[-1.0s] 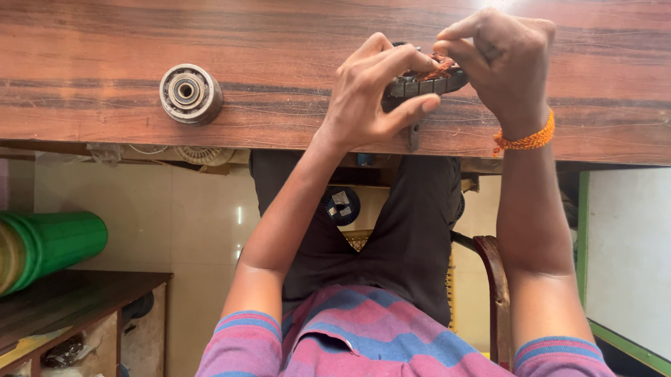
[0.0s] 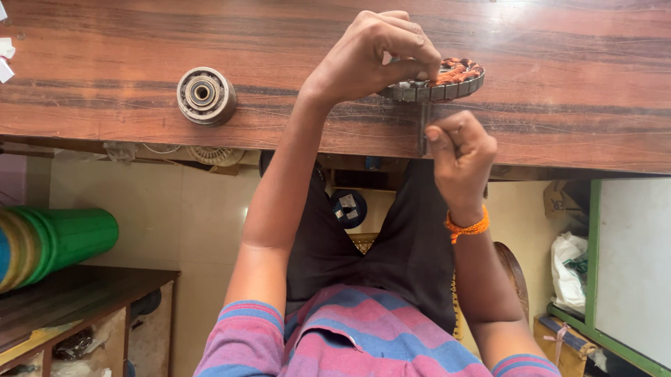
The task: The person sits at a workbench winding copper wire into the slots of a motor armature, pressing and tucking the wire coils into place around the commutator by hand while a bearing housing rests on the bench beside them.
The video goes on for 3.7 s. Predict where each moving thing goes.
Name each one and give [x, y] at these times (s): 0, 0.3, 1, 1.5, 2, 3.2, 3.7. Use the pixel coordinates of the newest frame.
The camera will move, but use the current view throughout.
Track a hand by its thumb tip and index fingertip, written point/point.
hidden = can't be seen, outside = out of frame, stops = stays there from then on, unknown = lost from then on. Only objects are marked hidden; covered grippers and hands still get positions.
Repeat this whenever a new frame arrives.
left hand: [431, 74]/[434, 70] [433, 79]/[436, 66] [443, 108]/[444, 76] [438, 111]/[436, 79] [446, 110]/[441, 78] [414, 78]/[428, 74] [448, 112]/[450, 72]
right hand: [430, 126]/[436, 135] [429, 127]/[430, 137] [474, 76]/[474, 76] [464, 84]/[469, 86] [462, 63]/[464, 63] [420, 113]/[428, 117] [458, 109]/[455, 108]

